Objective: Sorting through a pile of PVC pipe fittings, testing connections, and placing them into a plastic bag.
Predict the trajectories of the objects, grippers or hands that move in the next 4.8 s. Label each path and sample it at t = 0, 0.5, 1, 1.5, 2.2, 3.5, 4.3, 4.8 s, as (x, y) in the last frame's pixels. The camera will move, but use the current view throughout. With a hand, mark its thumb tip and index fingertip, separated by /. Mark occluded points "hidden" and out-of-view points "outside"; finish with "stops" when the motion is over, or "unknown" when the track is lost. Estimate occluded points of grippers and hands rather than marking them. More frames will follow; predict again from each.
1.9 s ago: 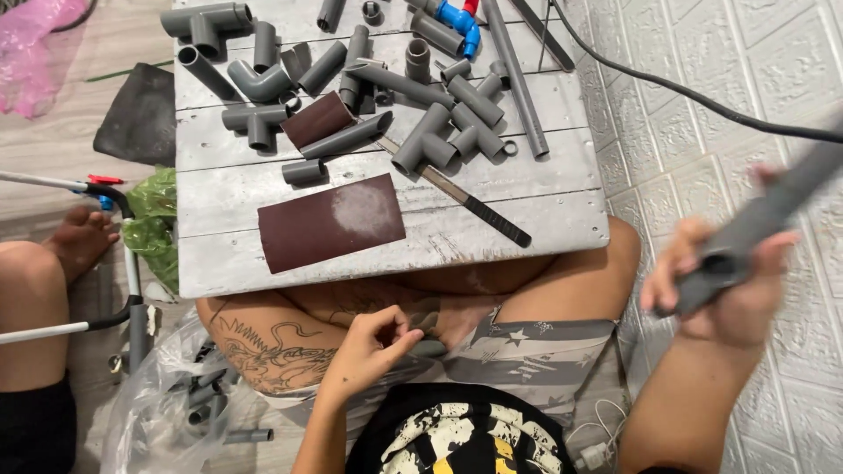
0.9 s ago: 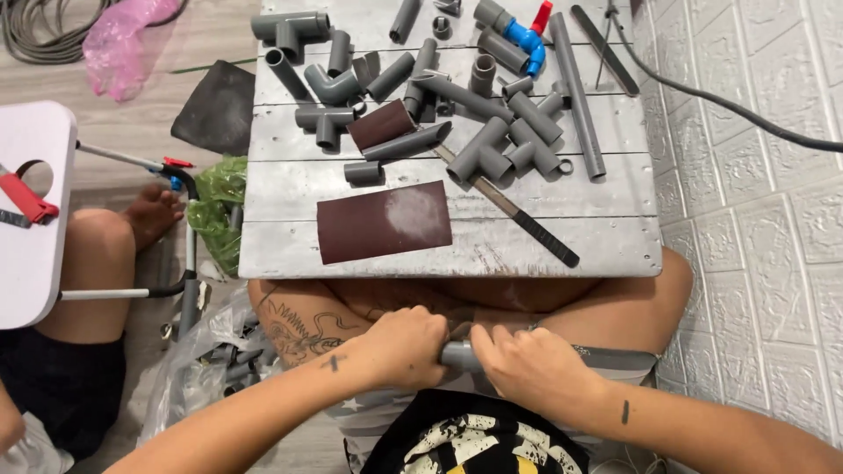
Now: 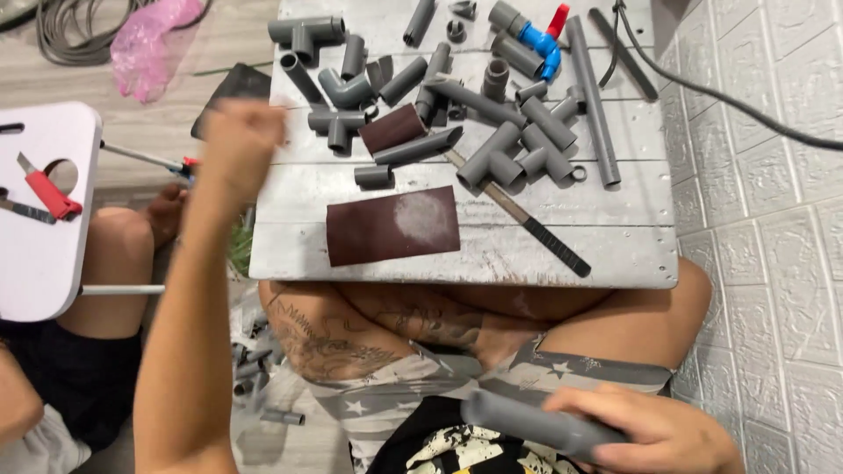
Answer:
gray PVC pipe assembly with ring chain: (560, 429) (559, 348) (554, 336) (471, 306) (465, 300) (467, 307) (498, 322) (541, 303)
small gray PVC tee fitting: (337, 125) (337, 125) (343, 123) (338, 170) (384, 197) (393, 219) (316, 150) (322, 148)
left hand: (281, 114)/(265, 132) (268, 98)/(272, 110) (341, 146)/(331, 118) (324, 189)/(312, 168) (372, 223)/(360, 205) (380, 245)/(363, 229) (324, 165)/(305, 165) (493, 173)/(464, 159)
right hand: (589, 451)/(548, 421) (595, 361)/(564, 347) (567, 364)/(543, 351) (467, 328)/(449, 296) (463, 324)/(446, 284) (464, 337)/(449, 295) (494, 348)/(483, 306) (533, 330)/(528, 299)

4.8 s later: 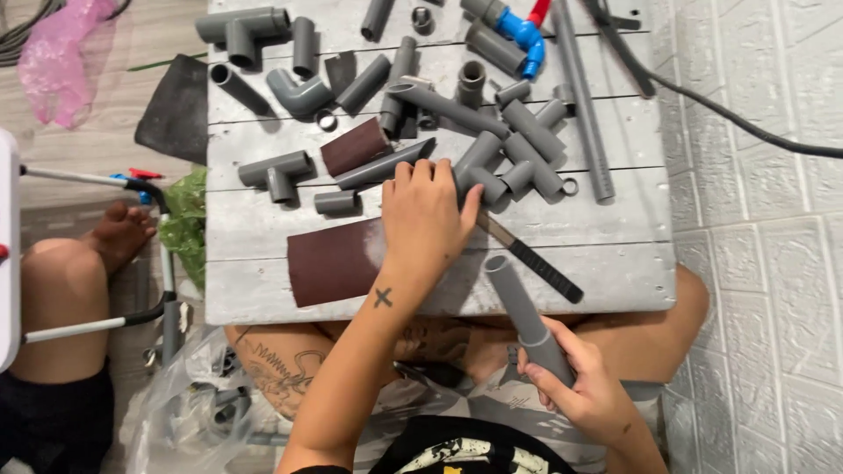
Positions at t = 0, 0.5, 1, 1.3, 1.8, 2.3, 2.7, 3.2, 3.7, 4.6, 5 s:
gray PVC pipe assembly with ring chain: (535, 336) (571, 334) (529, 364) (524, 381) (554, 380) (532, 388) (524, 390) (539, 223) (412, 86) (155, 141) (150, 157)
larger gray PVC tee fitting: (477, 165) (438, 221) (436, 283) (449, 297) (446, 325) (429, 393) (426, 394) (381, 270) (236, 249) outside outside
left hand: (476, 191)/(442, 176) (420, 213)/(427, 186) (421, 263)/(440, 238) (437, 270)/(462, 247) (439, 345)/(445, 305) (442, 424)/(444, 382) (429, 421)/(428, 378) (371, 291)/(350, 268) (251, 255)/(152, 172) outside outside
right hand: (528, 368)/(521, 330) (566, 368)/(563, 322) (525, 395)/(518, 353) (522, 407)/(505, 372) (552, 428)/(547, 385) (565, 406)/(559, 367) (556, 409)/(553, 371) (430, 221)/(435, 242) (279, 169)/(292, 204) (462, 97)/(469, 84) (497, 77)/(496, 81)

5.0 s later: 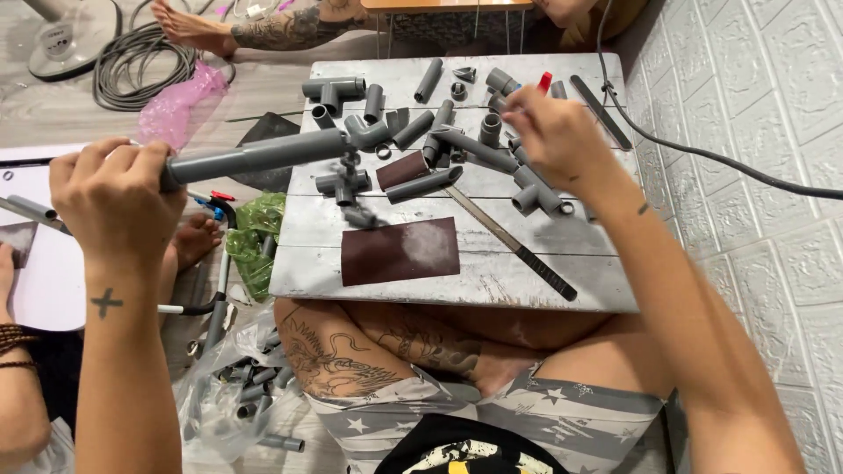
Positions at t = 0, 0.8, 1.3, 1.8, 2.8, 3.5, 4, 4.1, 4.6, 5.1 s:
gray PVC pipe assembly with ring chain: (270, 154) (426, 163) (491, 126) (308, 173) (437, 357) (120, 41) (167, 165) (187, 198) (9, 261) (65, 293)
larger gray PVC tee fitting: (158, 175) (287, 194) (428, 206) (421, 219) stops
left hand: (158, 150)/(163, 149) (272, 188)/(268, 185) (435, 221)/(420, 189) (238, 150)/(228, 171) (432, 264)/(430, 227) (162, 98)/(168, 102) (191, 212)/(192, 229) (200, 239)/(200, 240) (57, 294)/(54, 294) (95, 316)/(80, 322)
right hand: (509, 115)/(508, 119) (390, 163)/(392, 170) (455, 131)/(441, 109) (414, 186)/(407, 118) (311, 174)/(281, 152) (451, 158)/(439, 149) (456, 387)/(448, 385) (461, 385)/(453, 387) (465, 383)/(464, 390) (473, 366)/(462, 370)

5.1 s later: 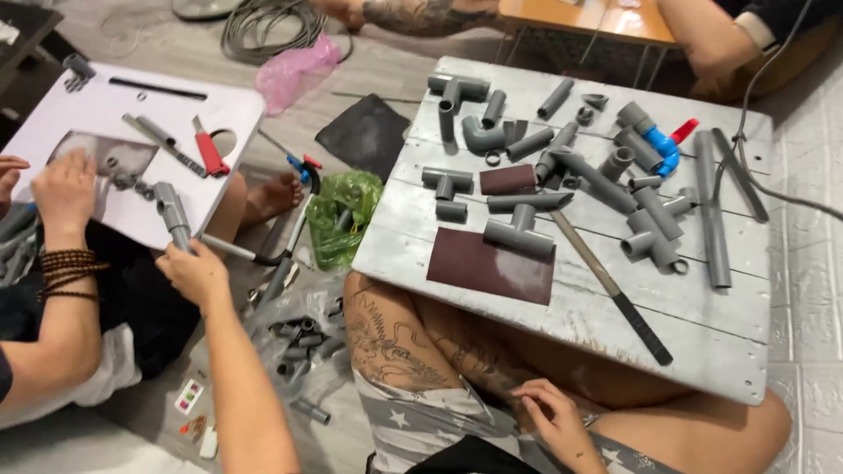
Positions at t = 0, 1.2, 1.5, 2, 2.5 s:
larger gray PVC tee fitting: (519, 233) (519, 233) (521, 230) (474, 197) (415, 149)
left hand: (190, 242)/(175, 243) (552, 317)/(543, 254) (497, 246)/(512, 218) (443, 215)/(463, 182) (406, 167)/(397, 144)
right hand: (526, 395)/(512, 395) (612, 387)/(543, 318) (581, 259)/(578, 240) (552, 210)/(553, 195) (512, 160)/(510, 166)

